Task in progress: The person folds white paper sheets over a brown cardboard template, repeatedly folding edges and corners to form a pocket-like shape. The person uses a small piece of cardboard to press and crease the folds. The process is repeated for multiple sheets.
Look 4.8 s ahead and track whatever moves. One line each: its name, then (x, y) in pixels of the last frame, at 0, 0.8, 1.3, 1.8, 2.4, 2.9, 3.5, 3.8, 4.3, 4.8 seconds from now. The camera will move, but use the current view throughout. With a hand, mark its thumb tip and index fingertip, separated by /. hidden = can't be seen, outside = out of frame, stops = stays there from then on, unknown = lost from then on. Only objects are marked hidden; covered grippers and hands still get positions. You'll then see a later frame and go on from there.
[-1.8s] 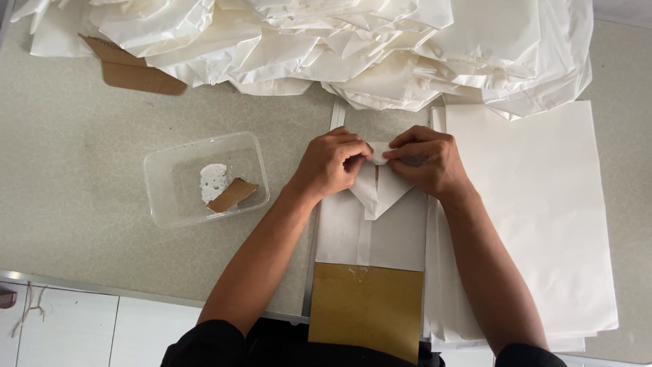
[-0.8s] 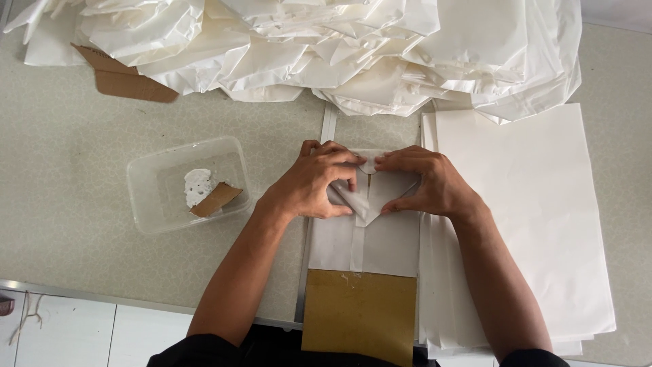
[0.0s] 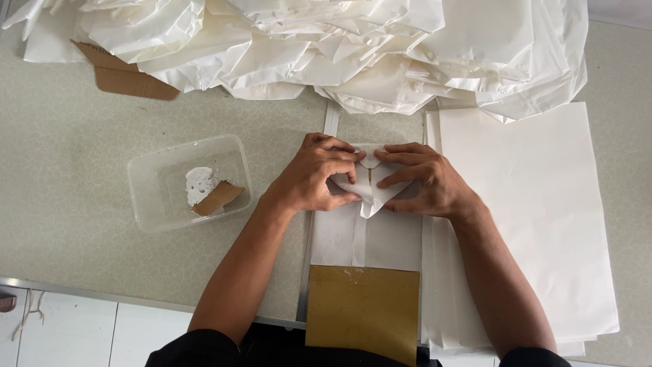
left hand: (357, 200)/(350, 186) (359, 184)/(354, 187) (359, 175)/(350, 178) (352, 177)/(359, 171) (358, 191)/(359, 175) (357, 153)/(365, 149) (350, 163)/(351, 154) (350, 160)/(350, 147) (348, 166)/(335, 144) (367, 155)/(355, 138)
right hand: (385, 205)/(381, 186) (384, 174)/(386, 169) (384, 168)/(381, 162) (384, 173)/(377, 174) (375, 195)/(373, 171) (395, 156)/(381, 150) (389, 163)/(387, 151) (388, 161)/(384, 143) (382, 161)/(402, 137) (379, 160)/(404, 150)

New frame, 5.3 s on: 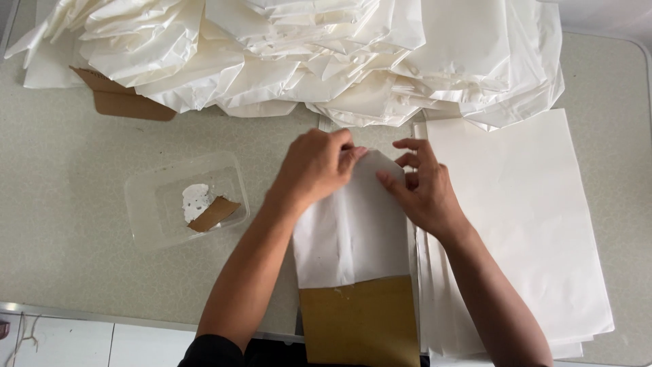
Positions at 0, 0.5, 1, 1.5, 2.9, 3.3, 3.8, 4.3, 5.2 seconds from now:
folded white paper bag: (352, 219) (331, 183) (335, 189) (259, 164) (375, 235) (372, 219) (389, 198) outside outside
large brown cardboard template: (358, 296) (379, 266) (378, 270) (409, 249) (434, 284) (434, 284) (434, 284) (434, 284) (412, 260)
left hand: (362, 157)/(349, 159) (281, 91)/(270, 135) (280, 95)/(273, 132) (147, 85)/(146, 154) (360, 169)/(338, 186) (333, 147)/(304, 169) (340, 185)/(327, 188) (223, 29)/outside (363, 228)/(363, 176)
right hand: (381, 173)/(397, 148) (408, 187)/(405, 175) (408, 200)/(414, 175) (428, 212)/(442, 217) (388, 152)/(384, 163) (406, 175)/(408, 156) (416, 190)/(412, 175) (346, 31)/(332, 25) (412, 241)/(414, 195)

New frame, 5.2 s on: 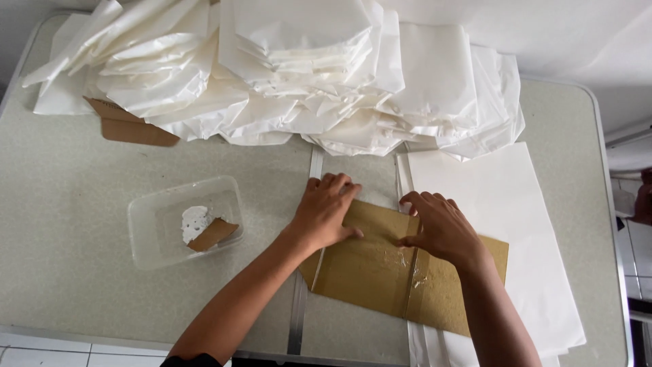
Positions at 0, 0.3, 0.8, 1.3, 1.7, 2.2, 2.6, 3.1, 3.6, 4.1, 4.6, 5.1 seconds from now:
large brown cardboard template: (402, 265) (400, 268) (372, 237) (355, 240) (355, 240) (355, 240) (355, 240) (355, 240) (343, 246) (401, 249) (465, 267) (443, 183)
white paper sheet: (499, 229) (499, 229) (499, 229) (499, 229) (499, 229) (532, 240) (532, 231) (471, 117) (336, 115) (343, 134) (368, 171) (347, 200)
left hand: (357, 237)/(357, 189) (371, 226)/(364, 199) (332, 219)/(336, 209) (425, 187)/(422, 166) (447, 187)/(446, 151) (459, 189)/(468, 166) (494, 192)/(495, 149) (354, 132)/(357, 123) (268, 163)/(239, 147) (276, 191)/(250, 173) (301, 230)/(294, 220) (300, 268)/(241, 249)
right hand: (402, 248)/(402, 207) (392, 245)/(391, 217) (367, 218)/(370, 204) (469, 199)/(493, 179) (469, 199)/(506, 175) (469, 197)/(519, 173) (531, 187)/(528, 183) (516, 192)/(622, 193) (334, 264)/(344, 189) (375, 218)/(400, 223) (505, 240)/(521, 233) (365, 198)/(399, 184)

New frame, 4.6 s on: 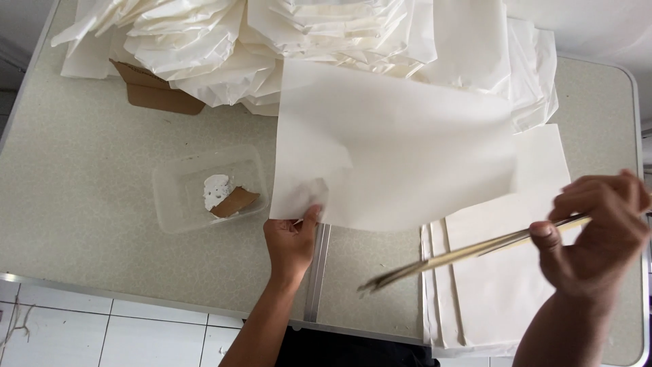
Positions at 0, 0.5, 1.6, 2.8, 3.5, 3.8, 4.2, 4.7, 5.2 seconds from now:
large brown cardboard template: (489, 247) (472, 161) (391, 184) (384, 177) (382, 174) (381, 174) (379, 174) stops
white paper sheet: (392, 148) (368, 177) (378, 207) (367, 230) (365, 228) stops
left hand: (318, 206)/(312, 196) (315, 244)/(259, 222) (341, 237)/(327, 210) (320, 218)/(320, 189) (347, 217)/(341, 184) (347, 219)/(341, 186) stops
right hand: (533, 222)/(549, 217) (386, 176)/(423, 163) (448, 141)/(452, 126) (440, 126)/(447, 111) (438, 123)/(445, 109) (437, 122)/(443, 109) (434, 120)/(442, 104) (441, 182)/(452, 157) (457, 190)/(464, 173)

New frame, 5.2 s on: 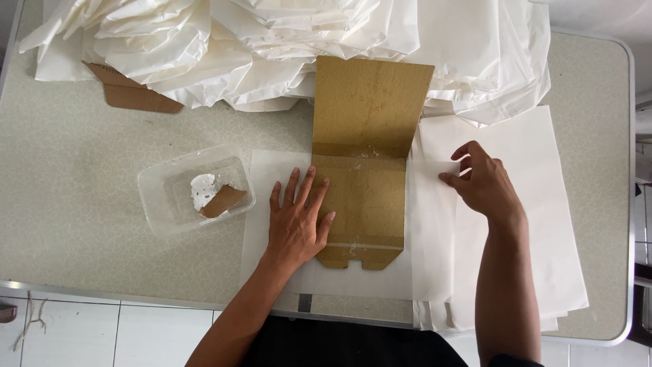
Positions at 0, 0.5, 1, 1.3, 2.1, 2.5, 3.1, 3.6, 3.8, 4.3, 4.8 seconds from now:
large brown cardboard template: (362, 163) (362, 164) (361, 162) (361, 161) (362, 160) (366, 156) (363, 149) (352, 155) (359, 151) (357, 155) (355, 154)
white paper sheet: (349, 224) (356, 226) (354, 223) (341, 224) (332, 227) (325, 230) (323, 230) (315, 232) (320, 232) (324, 227) (323, 227)
small cardboard scraper: (222, 201) (222, 201) (222, 201) (222, 201) (222, 201) (222, 201) (190, 192) (199, 171) (240, 159) (361, 171) (362, 165)
left hand: (332, 215)/(328, 183) (331, 213)/(327, 183) (331, 212)/(324, 181) (331, 211)/(324, 182) (331, 222)/(351, 196) (354, 232)/(361, 216) (358, 237)/(365, 217) (336, 229)/(342, 225) (337, 229)/(336, 232) (341, 231)/(352, 221) (342, 230)/(353, 223)
right hand: (448, 179)/(456, 161) (454, 182)/(460, 158) (443, 194)/(459, 158) (398, 197)/(418, 154) (365, 212)/(375, 186) (289, 210)/(279, 192) (202, 190)/(199, 194) (205, 168)/(194, 158) (242, 168)/(252, 147) (375, 176)/(358, 177) (371, 173)/(356, 175)

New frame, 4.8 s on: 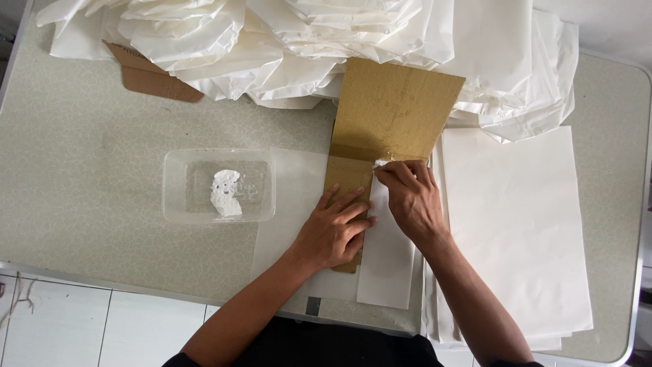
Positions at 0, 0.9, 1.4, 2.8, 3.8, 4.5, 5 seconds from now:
small cardboard scraper: (387, 167) (385, 184) (392, 163) (385, 190) (388, 186) (228, 185) (232, 168)
left hand: (361, 231)/(372, 225) (361, 229)/(375, 222) (361, 230)/(370, 224) (363, 229)/(367, 227) (364, 229)/(369, 228) (356, 227)/(358, 230) (358, 227)/(354, 232)
right hand: (395, 176)/(380, 176) (389, 186)/(375, 184) (399, 172)/(380, 176) (392, 200)/(379, 208) (396, 199)/(382, 202) (255, 178)/(243, 183) (239, 165)/(230, 151)

